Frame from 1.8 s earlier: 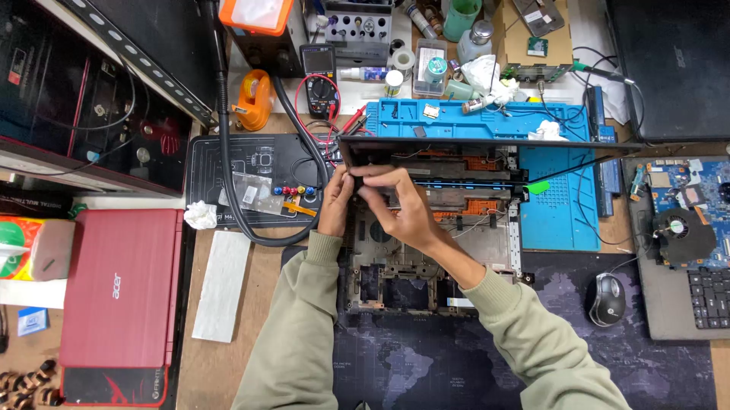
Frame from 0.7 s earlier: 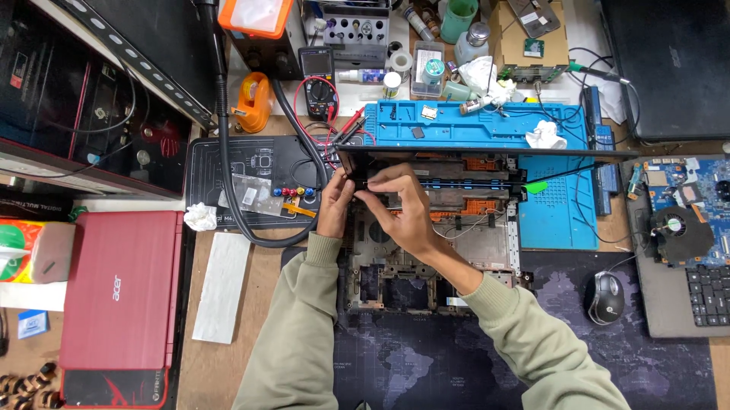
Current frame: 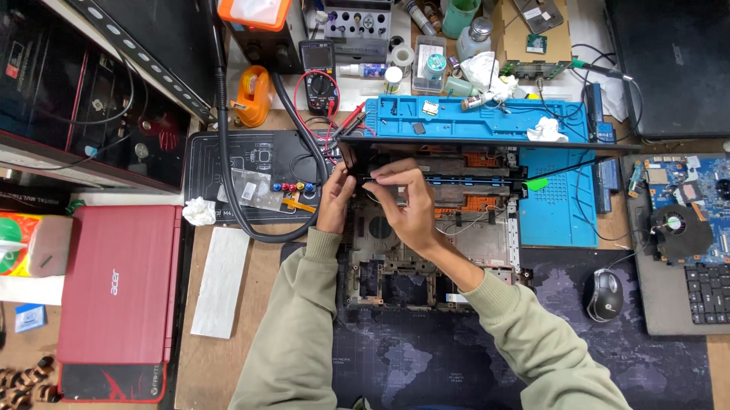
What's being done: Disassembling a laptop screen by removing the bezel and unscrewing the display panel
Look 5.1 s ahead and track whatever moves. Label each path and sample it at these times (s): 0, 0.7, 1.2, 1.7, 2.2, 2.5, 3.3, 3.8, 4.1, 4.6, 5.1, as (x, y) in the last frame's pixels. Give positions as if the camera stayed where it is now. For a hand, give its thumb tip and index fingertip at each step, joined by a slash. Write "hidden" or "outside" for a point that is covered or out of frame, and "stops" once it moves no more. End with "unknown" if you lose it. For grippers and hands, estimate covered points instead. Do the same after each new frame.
black Acer laptop screen assembly: (488, 143) (488, 143) (488, 143) (488, 143) (488, 143) (488, 143) (488, 154) (483, 157) (478, 159) (481, 140) (450, 193)
blue precision screwdriver: (365, 178) (365, 177) (366, 181) (368, 178) (397, 177) (441, 176) (511, 190) (603, 210) (600, 198) (618, 179) (619, 219)
left hand: (352, 174)/(359, 162) (355, 173)/(361, 160) (354, 176)/(359, 164) (351, 178)/(357, 165) (344, 176)/(352, 163) (337, 180)/(334, 182) (356, 187)/(357, 187) (358, 184)/(359, 183) (359, 179)/(361, 178) (358, 156)/(356, 163) (345, 214)/(343, 224)
right hand: (369, 184)/(381, 180) (372, 185)/(376, 177) (370, 191)/(379, 185) (370, 186)/(376, 178) (401, 185)/(413, 174) (441, 183)/(467, 175) (510, 192)/(543, 189) (574, 194)/(589, 187) (572, 182)/(584, 173) (596, 164)/(600, 164) (582, 221)/(584, 197)

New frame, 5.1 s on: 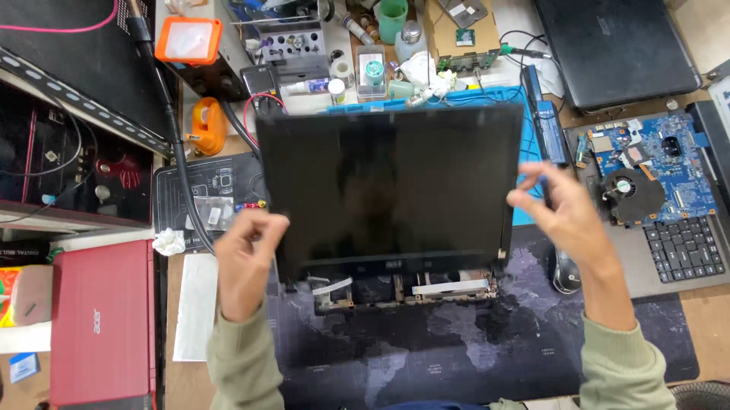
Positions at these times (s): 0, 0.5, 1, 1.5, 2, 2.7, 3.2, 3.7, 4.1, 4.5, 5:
black Acer laptop screen assembly: (390, 188) (398, 245) stops
blue precision screwdriver: (545, 189) (505, 230) (505, 217) (460, 227) (412, 193) (254, 60) (248, 54) hidden hidden hidden hidden
left hand: (282, 221)/(281, 231) (316, 258)/(317, 270) (325, 256)/(327, 260) (353, 247)/(358, 249) (287, 191)/(289, 191) (303, 178)/(308, 179) (306, 179)/(309, 179) (305, 179)/(308, 180) (305, 179)/(309, 179) (284, 171)/(294, 179) (286, 172)/(302, 175)
right hand: (512, 196)/(513, 173) (483, 236)/(482, 220) (491, 215)/(497, 209) (461, 229)/(453, 210) (420, 196)/(420, 184) (262, 65)/(257, 55) (252, 59)/(243, 51) (253, 64)/(251, 62) (266, 80)/(249, 61) (279, 173)/(276, 171) (297, 173)/(293, 171)

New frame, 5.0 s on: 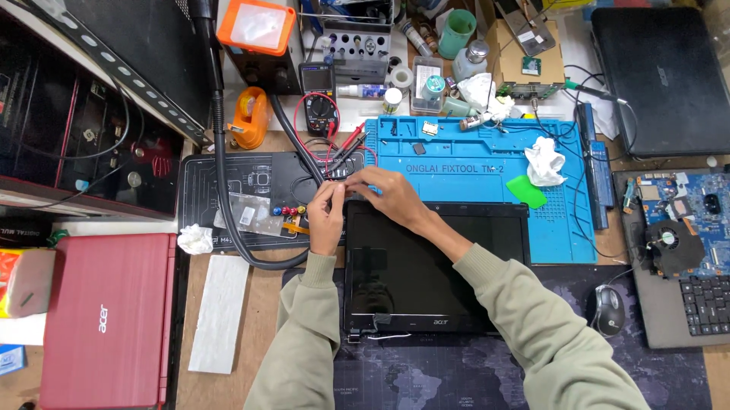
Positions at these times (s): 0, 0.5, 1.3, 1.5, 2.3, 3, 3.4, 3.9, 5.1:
black Acer laptop screen assembly: (437, 269) (437, 269) (427, 275) (423, 275) (414, 280) (402, 275) (402, 274) (405, 283) (405, 271)
laptop bottom chassis: hidden hidden (473, 210) (473, 210) (473, 210) (532, 280) (535, 285) (544, 295) (658, 195)
left hand: (340, 184)/(355, 189) (350, 187)/(364, 179) (363, 215)/(363, 195) (352, 243)/(344, 222) (338, 262)/(340, 272) (326, 262)/(327, 275) (325, 259)/(329, 272) (330, 261)/(336, 273) (332, 259)/(322, 276)
right hand: (351, 187)/(347, 184) (399, 136)/(401, 135) (493, 238)/(510, 204) (516, 253)/(543, 226) (531, 287)/(524, 258) (512, 281)/(530, 244) (510, 283)/(520, 252) (537, 287)/(545, 260) (676, 280)/(695, 270)

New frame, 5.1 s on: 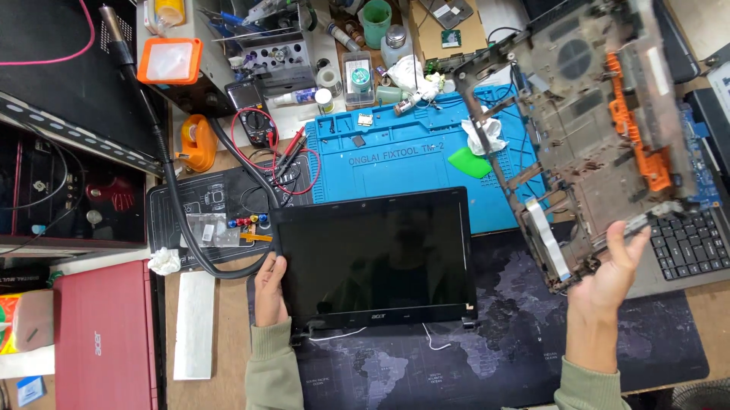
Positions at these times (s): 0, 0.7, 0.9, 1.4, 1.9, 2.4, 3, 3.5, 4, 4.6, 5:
black Acer laptop screen assembly: (374, 259) (398, 248) (407, 249) (411, 245) (412, 243) (412, 244) (408, 240) stops
laptop bottom chassis: (576, 139) (481, 186) (505, 152) (614, 48) (624, 25) (614, 29) (608, 25) (601, 24) stops
left hand: (284, 257)/(277, 274) (318, 232)/(319, 239) (320, 224)/(315, 247) (337, 188)/(334, 189) (334, 186)/(338, 189) (339, 189)/(340, 192) (340, 191)/(341, 192) (338, 192)/(338, 194) (333, 192)/(335, 196) stops
right hand: (616, 222)/(643, 209) (564, 234)/(574, 220) (584, 211)/(593, 195) (638, 110)/(638, 108) (636, 70)/(683, 82) (654, 64)/(660, 80) (664, 58)/(721, 56) (460, 172)/(459, 150) (446, 185)/(445, 171) stops

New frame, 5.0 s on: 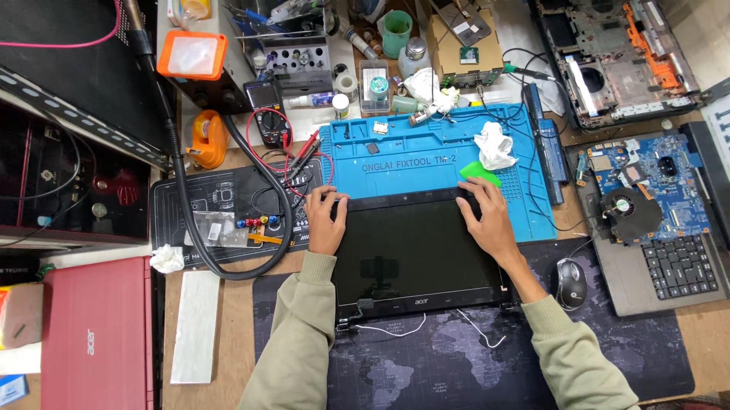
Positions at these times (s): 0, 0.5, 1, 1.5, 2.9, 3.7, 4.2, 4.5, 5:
black Acer laptop screen assembly: (416, 254) (416, 254) (415, 252) (416, 253) (432, 230) (411, 255) (421, 252) stops
left hand: (344, 199)/(347, 201) (352, 216)/(354, 205) (350, 241)/(357, 225) (349, 240)/(357, 227) (370, 240)/(366, 212) (378, 197)/(371, 197) (380, 199)/(379, 200) (397, 194)/(397, 188) (392, 199)/(399, 187)
right hand: (458, 200)/(459, 185) (448, 205)/(455, 185) (394, 208)/(396, 192) (385, 214)/(396, 195) (494, 196)/(488, 192) (457, 289)/(454, 301) (460, 292)/(456, 305) (460, 298)/(448, 307) (461, 300)/(445, 309)

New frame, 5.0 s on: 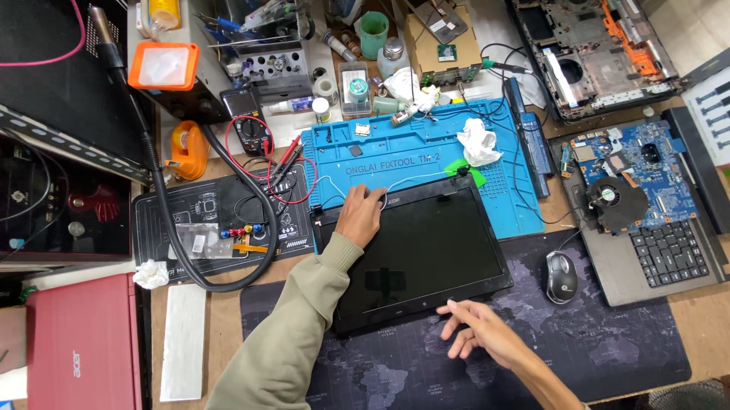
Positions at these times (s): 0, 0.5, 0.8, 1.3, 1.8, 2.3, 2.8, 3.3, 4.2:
small thin metal pry blade: hidden hidden hidden hidden (373, 114) (372, 115) (369, 210) (329, 204) (334, 205)
left hand: (377, 203)/(384, 190) (342, 197)/(352, 190) (305, 194)/(315, 187) (301, 193)/(314, 191) (299, 193)/(313, 193) (300, 194)/(314, 194) (308, 208)/(310, 197) (315, 222)/(306, 206) (318, 225)/(304, 207)
right hand: (450, 302)/(436, 313) (443, 281)/(437, 292) (426, 216)/(423, 217) (397, 106)/(391, 98) (379, 113)/(377, 111) (369, 115)/(371, 117) (345, 203)/(343, 197) (323, 205)/(323, 197) (328, 203)/(329, 197)

